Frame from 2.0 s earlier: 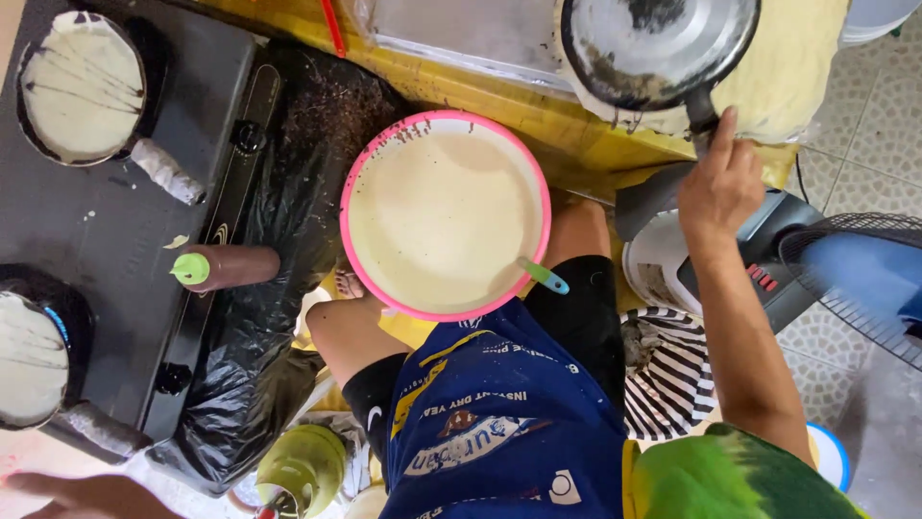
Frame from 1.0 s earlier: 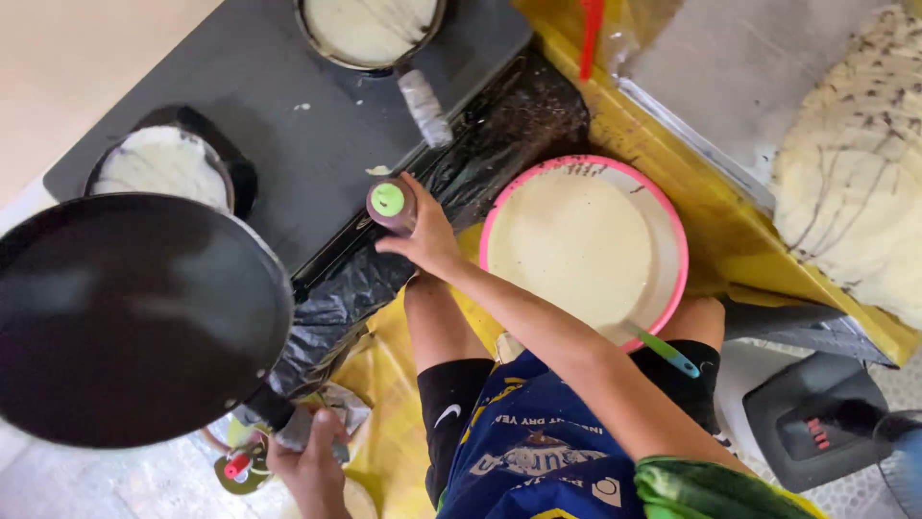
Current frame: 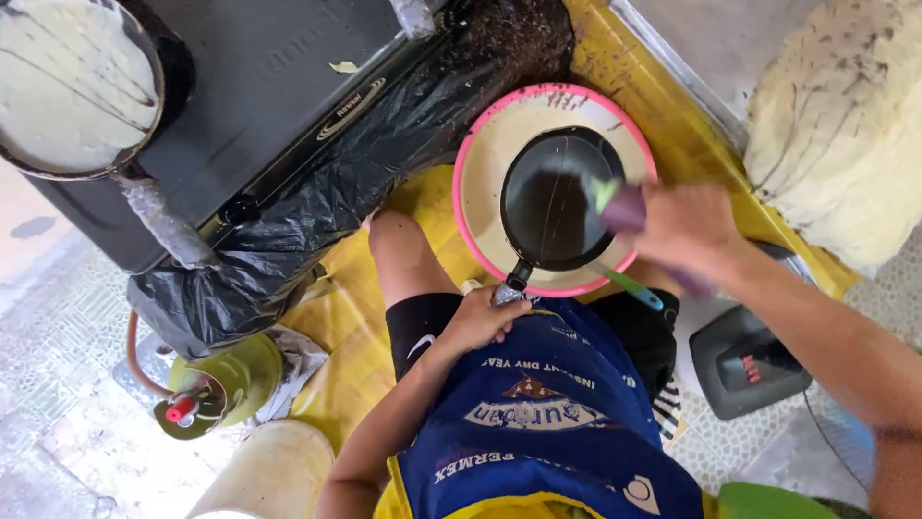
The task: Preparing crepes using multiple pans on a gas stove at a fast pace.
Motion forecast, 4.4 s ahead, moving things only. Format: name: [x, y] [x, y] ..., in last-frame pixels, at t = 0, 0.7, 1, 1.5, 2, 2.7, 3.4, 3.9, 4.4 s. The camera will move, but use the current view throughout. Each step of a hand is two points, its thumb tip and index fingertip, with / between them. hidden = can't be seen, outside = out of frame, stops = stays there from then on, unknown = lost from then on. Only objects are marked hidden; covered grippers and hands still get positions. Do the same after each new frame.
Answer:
black frying pan with wrapped handle: [562, 199] [0, 187] [293, 4] outside outside outside [515, 189] [550, 148] [538, 121]
squeeze bottle with green cap: [644, 223] [355, 117] stops
ladle with green handle: [617, 278] [617, 278] [617, 278] [617, 278] [617, 278] [617, 278] [627, 235] [663, 224] [660, 163]
crepe with chocolate stripes: [821, 115] [821, 115] [821, 115] [793, 135] [866, 102] [822, 123] stops
left hand: [531, 303]/[514, 310] [302, 321]/[273, 329] [440, 259]/[410, 240] [778, 110]/[757, 67] [829, 114]/[823, 74] [801, 98]/[773, 79] [490, 278]/[468, 288] [498, 224]/[466, 238] [500, 198]/[490, 225]
right hand: [620, 241]/[652, 209] [345, 152]/[351, 87] [453, 152]/[451, 112] [832, 112]/[839, 109] [889, 130]/[899, 121] [877, 163]/[905, 139] [652, 254]/[647, 255] [729, 272]/[722, 248] [714, 247]/[722, 207]

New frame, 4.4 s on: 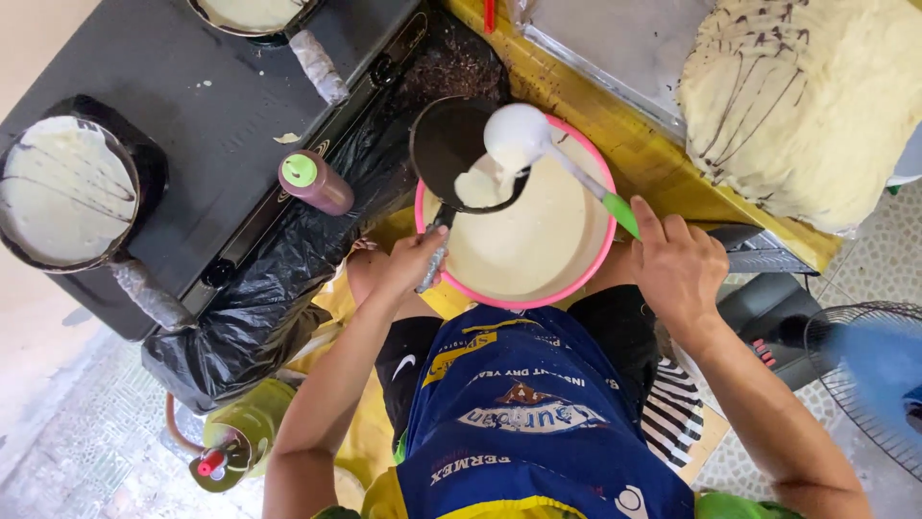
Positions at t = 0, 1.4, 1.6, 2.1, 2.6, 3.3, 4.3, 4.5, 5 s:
black frying pan with wrapped handle: [468, 154] [532, 182] [533, 186] [555, 172] [505, 188] [460, 184] outside outside outside
black frying pan with wrapped handle: [254, 10] [254, 10] [254, 10] [254, 10] [254, 10] [254, 10] outside outside outside
ladle with green handle: [576, 172] [600, 177] [610, 169] [579, 194] [583, 260] [565, 262] [579, 271] stops
left hand: [446, 227]/[445, 252] [484, 274]/[472, 280] [510, 298]/[505, 305] [509, 284]/[501, 295] [431, 270]/[414, 278] [451, 279]/[443, 298] [311, 45]/[328, 63] [269, 54]/[311, 55] [452, 227]/[493, 261]
right hand: [645, 240]/[637, 202] [650, 242]/[656, 208] [671, 241]/[667, 198] [640, 250]/[646, 214] [627, 298]/[620, 283] [561, 243]/[569, 231] [623, 116]/[581, 103] [712, 133]/[691, 124] [838, 49]/[880, 9]

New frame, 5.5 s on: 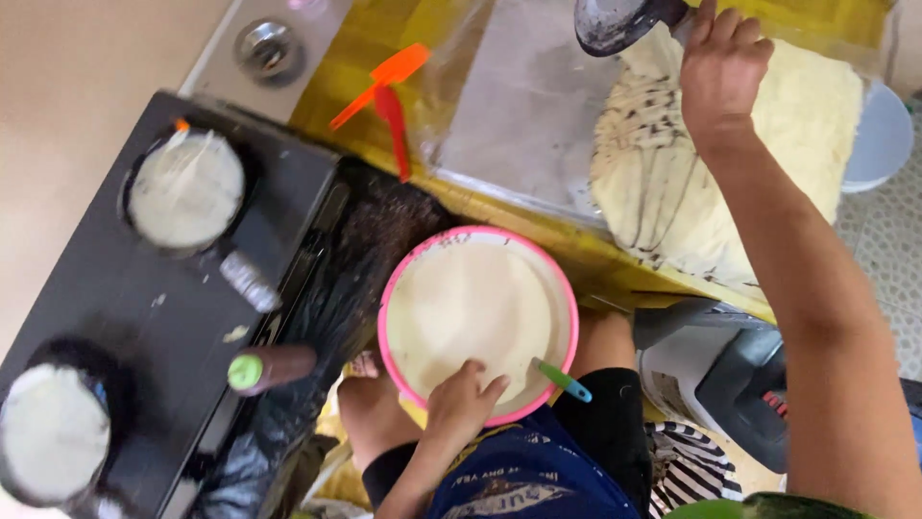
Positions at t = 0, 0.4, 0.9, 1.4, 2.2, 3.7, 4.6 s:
black frying pan with wrapped handle: [622, 20] [291, 252] [167, 455] [437, 351] [390, 350] [404, 343] [433, 315]
squeeze bottle with green cap: [271, 368] [271, 368] [268, 361] [479, 375] [480, 373] [274, 365] [274, 365]
ladle with green handle: [550, 373] [550, 373] [550, 373] [550, 373] [550, 373] [524, 335] [535, 343]
left hand: [509, 376]/[485, 369] [453, 395]/[409, 352] outside [433, 460]/[427, 476] [392, 467]/[388, 492] [402, 455]/[393, 475] [408, 393]/[399, 432]
right hand: [716, 35]/outside [424, 329]/[406, 365] [261, 400]/[276, 333] [483, 401]/[486, 359] [461, 399]/[473, 341] [557, 337]/[554, 343] [615, 380]/[601, 344]

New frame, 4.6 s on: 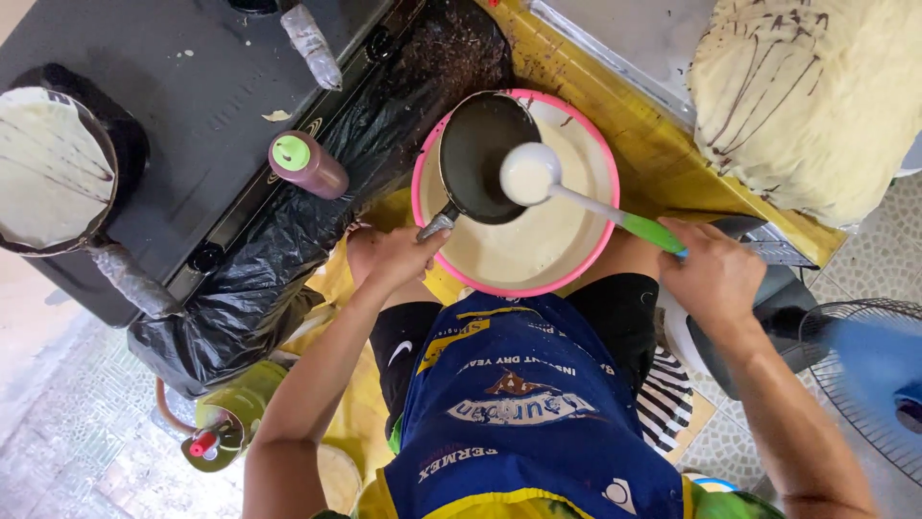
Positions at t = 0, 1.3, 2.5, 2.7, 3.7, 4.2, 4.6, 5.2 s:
black frying pan with wrapped handle: [490, 157] [520, 165] [565, 158] [569, 158] [497, 158] [519, 119] [344, 124] outside
black frying pan with wrapped handle: [46, 170] [46, 170] [46, 170] [46, 170] [46, 170] [46, 170] [46, 170] outside
ladle with green handle: [594, 206] [556, 166] [601, 143] [600, 150] [616, 217] [582, 265] [577, 268] [582, 274]
left hand: [449, 227]/[431, 263] [473, 219]/[470, 247] [519, 284]/[512, 288] [517, 283]/[510, 285] [448, 254]/[415, 273] [464, 279]/[454, 265] [364, 326]/[363, 323] [127, 378]/[147, 384]
right hand: [672, 250]/[668, 213] [620, 223]/[613, 193] [687, 236]/[669, 183] [689, 245]/[674, 191] [668, 267]/[662, 231] [612, 294]/[597, 272] [563, 299]/[576, 260] [83, 248]/[95, 258]

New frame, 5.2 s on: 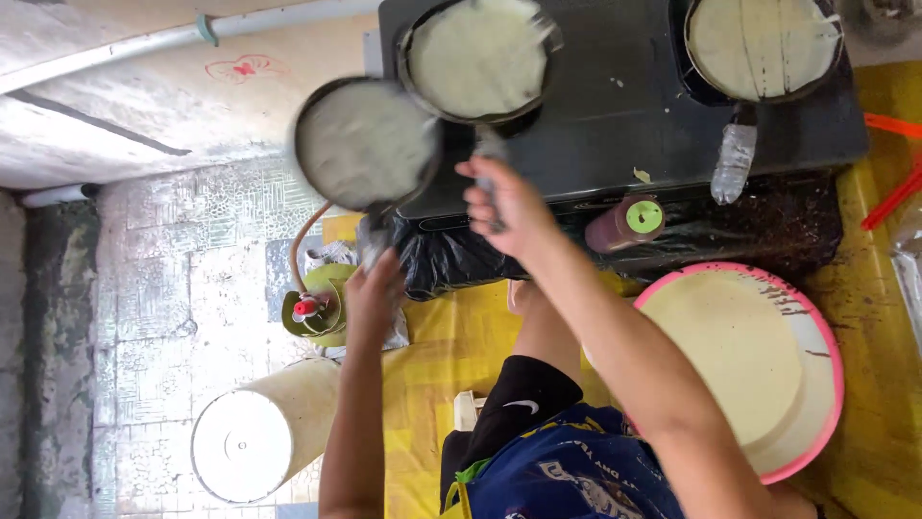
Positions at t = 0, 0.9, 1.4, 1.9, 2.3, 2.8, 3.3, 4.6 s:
black frying pan with wrapped handle: [367, 144] [459, 80] stops
black frying pan with wrapped handle: [477, 55] outside outside outside [875, 200] [485, 179] [689, 351] [425, 164]
squeeze bottle with green cap: [624, 225] [624, 225] [624, 225] [624, 225] [624, 225] [618, 222] [736, 437] [626, 232]
right hand: [470, 159]/[462, 167] outside outside outside [848, 356]/[786, 368] [579, 240]/[646, 211] [714, 448]/[744, 406] [603, 249]/[645, 212]

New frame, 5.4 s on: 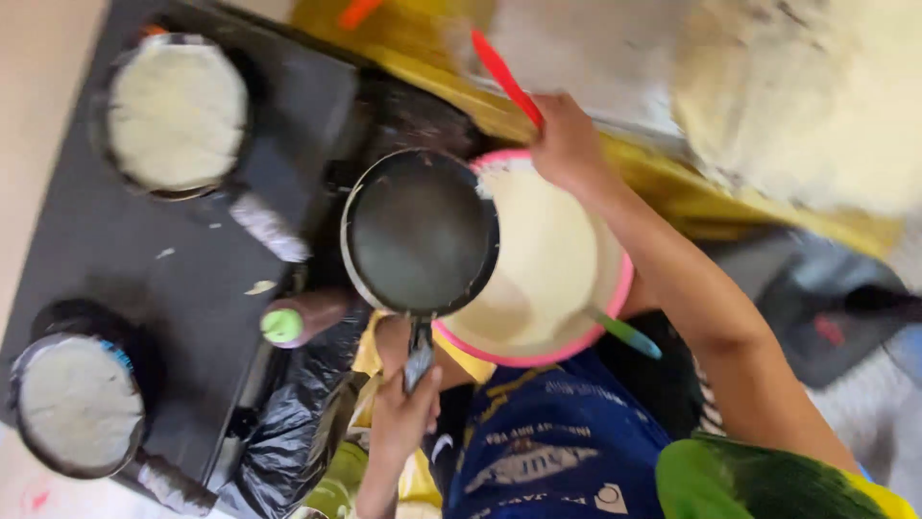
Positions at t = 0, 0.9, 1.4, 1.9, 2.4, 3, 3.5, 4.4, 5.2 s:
black frying pan with wrapped handle: [421, 232] [796, 426] [841, 447] [815, 443] [357, 267] [416, 291] [460, 290] [453, 252] [469, 207]
ladle with green handle: [614, 326] [614, 326] [614, 326] [614, 326] [614, 326] [614, 326] [598, 264] [558, 270] [537, 311]
red spatula: [507, 79] [853, 489] [769, 383] [675, 267] [572, 138] [413, 7] hidden hidden hidden
left hand: [439, 368]/[435, 394] [705, 452]/[671, 460] [715, 452]/[687, 470] [675, 445]/[652, 469] [377, 445]/[406, 459] [437, 425]/[433, 444] [457, 391]/[450, 404] [444, 336]/[448, 354] [482, 324]/[493, 339]
right hand: [549, 133]/[521, 106] [809, 484]/[814, 471] [803, 480]/[800, 477] [786, 459]/[791, 467] [599, 193]/[590, 150] [504, 176]/[494, 150] [641, 278]/[639, 277] [656, 307]/[632, 280] [648, 346]/[616, 322]

